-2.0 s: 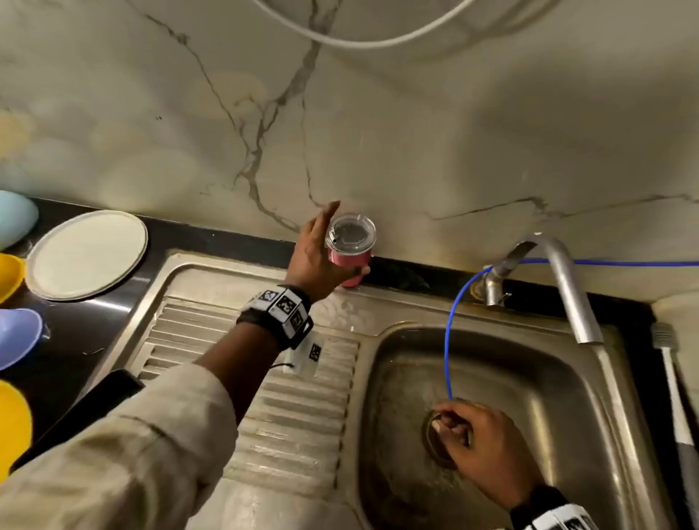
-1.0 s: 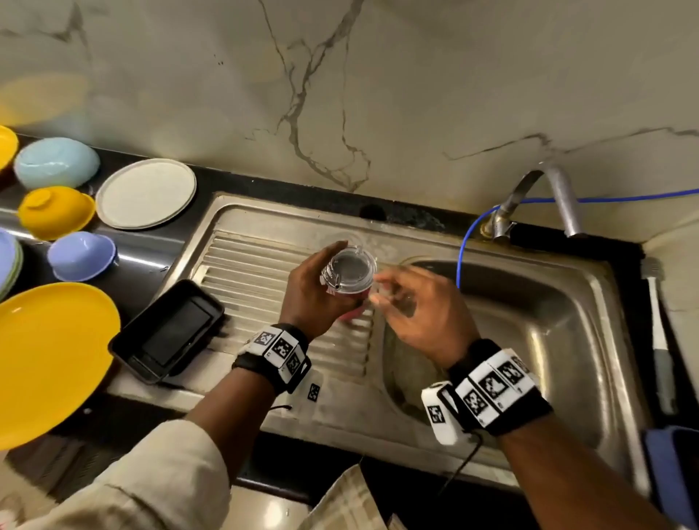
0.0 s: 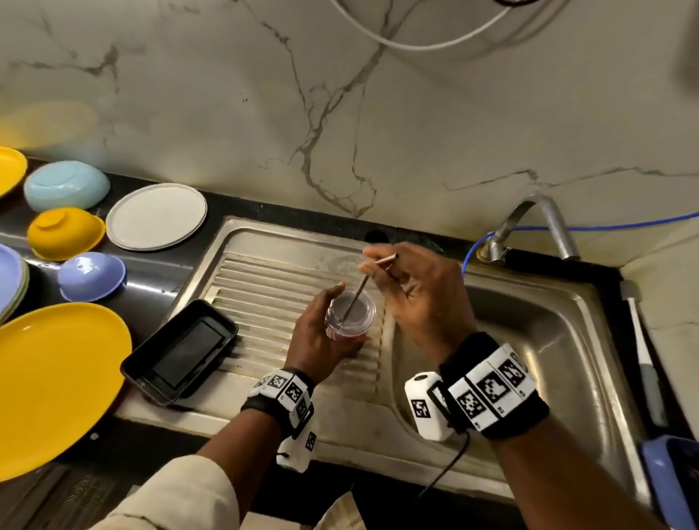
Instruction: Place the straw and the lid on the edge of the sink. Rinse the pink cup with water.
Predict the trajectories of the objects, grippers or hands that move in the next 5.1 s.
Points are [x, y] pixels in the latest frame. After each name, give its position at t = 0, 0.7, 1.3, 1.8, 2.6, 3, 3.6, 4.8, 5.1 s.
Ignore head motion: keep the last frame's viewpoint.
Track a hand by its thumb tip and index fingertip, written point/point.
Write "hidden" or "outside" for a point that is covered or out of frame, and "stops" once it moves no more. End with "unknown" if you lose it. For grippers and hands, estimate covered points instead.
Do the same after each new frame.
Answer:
pink cup: [351, 326] [315, 322] [316, 322] [303, 321] [316, 320] [317, 320] [317, 320] [554, 397] [572, 414]
clear plastic lid: [351, 313] [316, 306] [318, 306] [305, 309] [340, 272] [339, 292] [338, 296] stops
bent metal straw: [358, 291] [383, 325] [362, 351] [362, 345] [363, 337] stops
left hand: [368, 339]/[342, 288] [337, 334]/[309, 287] [336, 336]/[301, 288] [332, 323]/[317, 293] [333, 349]/[317, 302] [334, 347]/[314, 300] [334, 348]/[313, 301] [400, 396]/[401, 356] [397, 410]/[398, 362]
right hand: [369, 265]/[371, 253] [387, 279]/[401, 299] [359, 309]/[372, 320] [274, 321]/[301, 282] [317, 273]/[324, 249] [326, 311]/[329, 280] [341, 327]/[339, 276] [537, 426]/[562, 384] [554, 429]/[579, 393]

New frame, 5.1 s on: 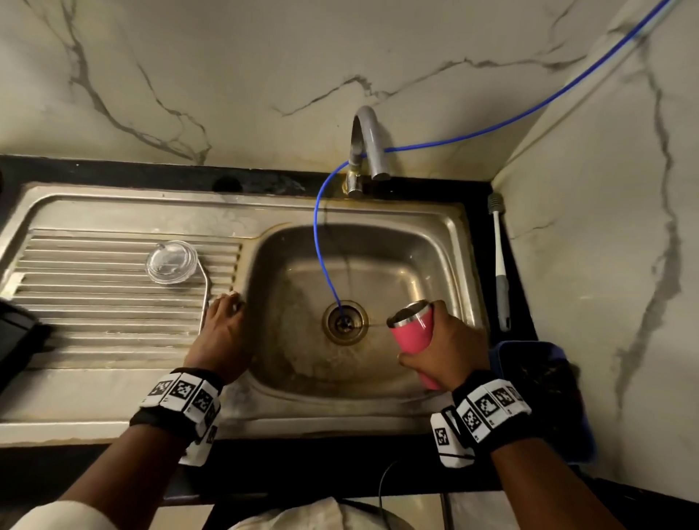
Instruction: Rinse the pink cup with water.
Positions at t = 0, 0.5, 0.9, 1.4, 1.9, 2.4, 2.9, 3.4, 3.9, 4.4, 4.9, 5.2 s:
pink cup: [416, 340] [425, 332] [422, 322] [423, 307] [413, 289] [408, 271] [398, 276] [391, 254] [374, 225] [380, 217] [367, 226] [365, 227]
left hand: [250, 370]/[249, 319] [252, 372]/[247, 316] [251, 372]/[247, 317] [252, 367]/[249, 314] [252, 368]/[252, 314] [271, 335]/[263, 290] [358, 174]/[359, 179] [343, 175]/[346, 180] [383, 239]/[362, 208] [401, 232]/[373, 198] [342, 205]/[347, 214] [353, 239]/[341, 206]
right hand: [395, 359]/[426, 317] [404, 349]/[436, 311] [403, 340]/[433, 297] [409, 329]/[436, 284] [410, 321]/[425, 265] [389, 294]/[412, 245] [374, 302]/[405, 262] [364, 269]/[399, 234] [402, 203]/[373, 226] [408, 209]/[372, 226] [377, 225]/[375, 226] [400, 213]/[374, 229]

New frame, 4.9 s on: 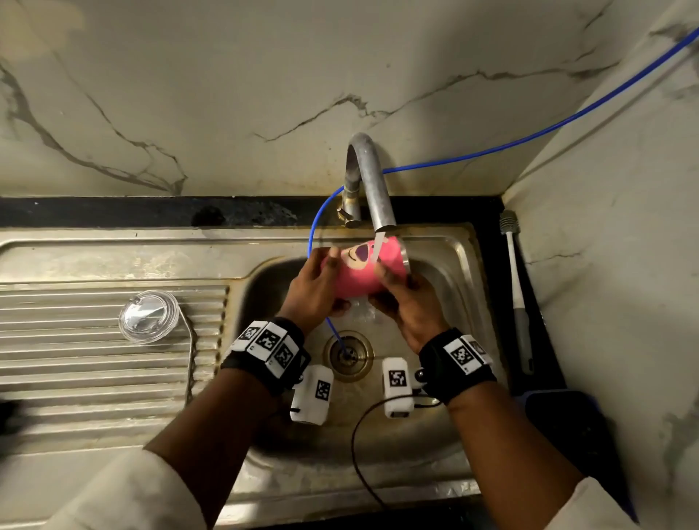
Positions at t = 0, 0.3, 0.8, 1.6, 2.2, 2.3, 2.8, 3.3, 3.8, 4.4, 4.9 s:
pink cup: [369, 268] [367, 270] [367, 275] [363, 274] [373, 294] [374, 260] [358, 295] [357, 306] [381, 277] [372, 281] [368, 313]
left hand: [339, 247]/[345, 254] [354, 287]/[338, 246] [349, 258]/[343, 245] [357, 309]/[338, 259] [362, 339]/[344, 288] [358, 333]/[339, 281] [372, 327]/[349, 282] [367, 292]/[351, 291] [325, 256]/[331, 237] [332, 243]/[335, 216] [358, 245]/[353, 214]
right hand: [380, 268]/[378, 263] [406, 255]/[377, 267] [388, 274]/[384, 261] [376, 259]/[391, 240] [350, 307]/[369, 250] [348, 290]/[375, 236] [359, 265]/[365, 266] [367, 274]/[355, 295] [358, 301]/[381, 248] [356, 311]/[375, 252] [354, 309]/[372, 265]

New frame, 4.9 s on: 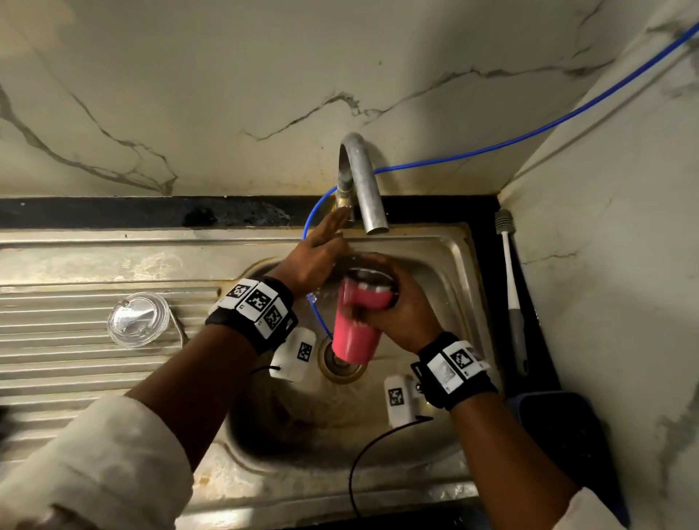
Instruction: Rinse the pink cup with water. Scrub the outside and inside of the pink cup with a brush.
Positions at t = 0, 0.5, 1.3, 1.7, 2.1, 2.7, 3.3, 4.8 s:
pink cup: [362, 315] [366, 323] [361, 305] [334, 300] [309, 297] [302, 301] [298, 297] [285, 293]
white and grey bottle brush: [513, 292] [513, 292] [515, 290] [484, 284] [379, 321] [344, 324] [336, 323] [337, 332]
left hand: [351, 246]/[346, 214] [381, 301]/[370, 307] [363, 318]/[360, 287] [346, 305]/[326, 277] [297, 272]/[304, 274] [284, 279]/[282, 272] [269, 272]/[262, 267] [250, 267]/[251, 262]
right hand: [347, 311]/[365, 266] [379, 275]/[364, 301] [512, 320]/[524, 319] [491, 316]/[493, 315] [405, 375]/[404, 343] [378, 384]/[372, 343] [373, 387]/[368, 335] [375, 398]/[372, 347]

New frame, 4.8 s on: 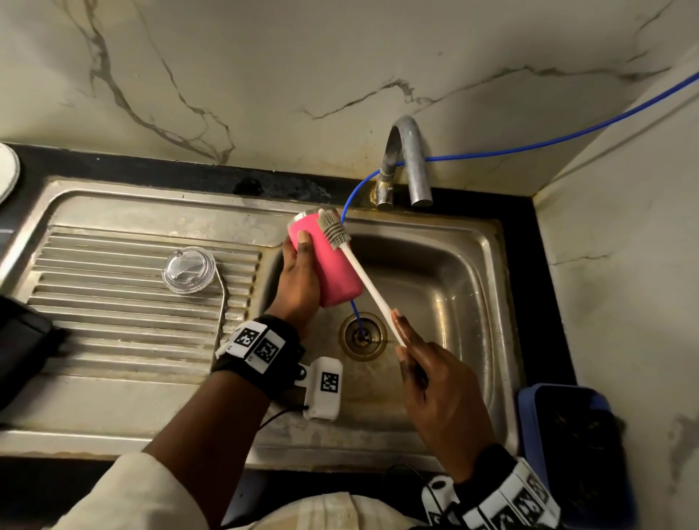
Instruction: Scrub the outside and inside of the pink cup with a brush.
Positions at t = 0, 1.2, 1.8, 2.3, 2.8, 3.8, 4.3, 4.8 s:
pink cup: [325, 258] [322, 268] [331, 268] [334, 264] [337, 262] [343, 258] [326, 252] [318, 249]
white and grey bottle brush: [374, 293] [370, 303] [377, 291] [379, 280] [372, 278] [384, 278] [366, 278] [372, 297]
left hand: [300, 228]/[297, 228] [307, 238]/[300, 239] [324, 249]/[318, 237] [336, 254]/[320, 235] [331, 252]/[328, 235] [334, 244]/[319, 226] [327, 238]/[312, 223] [318, 240]/[301, 222]
right hand: [400, 359]/[404, 311] [399, 366]/[400, 325] [402, 353]/[404, 310] [405, 349]/[408, 305] [396, 345]/[400, 300] [403, 349]/[408, 306] [392, 350]/[397, 304] [401, 368]/[403, 324]

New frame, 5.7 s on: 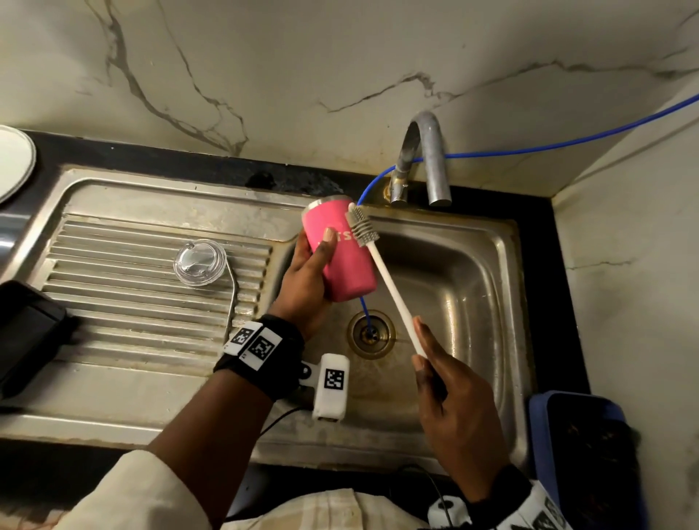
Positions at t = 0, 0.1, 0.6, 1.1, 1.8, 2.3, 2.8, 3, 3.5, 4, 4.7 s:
pink cup: [340, 248] [335, 251] [334, 256] [339, 259] [341, 252] [339, 248] [335, 245] [346, 258] [343, 258] [343, 257] [326, 251]
white and grey bottle brush: [393, 290] [393, 299] [391, 298] [392, 290] [390, 284] [388, 284] [389, 290] [391, 279] [384, 275] [383, 274] [376, 291]
left hand: [336, 235]/[327, 222] [329, 238]/[320, 223] [330, 242]/[320, 227] [350, 251]/[329, 237] [339, 242]/[333, 223] [334, 236]/[324, 218] [328, 233]/[321, 219] [357, 257]/[336, 229] [349, 255]/[334, 230] [346, 253]/[328, 236] [333, 254]/[314, 232]
right hand: [415, 366]/[421, 321] [414, 374]/[420, 329] [414, 372]/[419, 328] [415, 369]/[420, 323] [412, 360]/[418, 317] [412, 360]/[415, 315] [412, 366]/[417, 322] [414, 352]/[419, 308] [408, 348]/[414, 304] [407, 348]/[413, 303] [403, 361]/[407, 318]

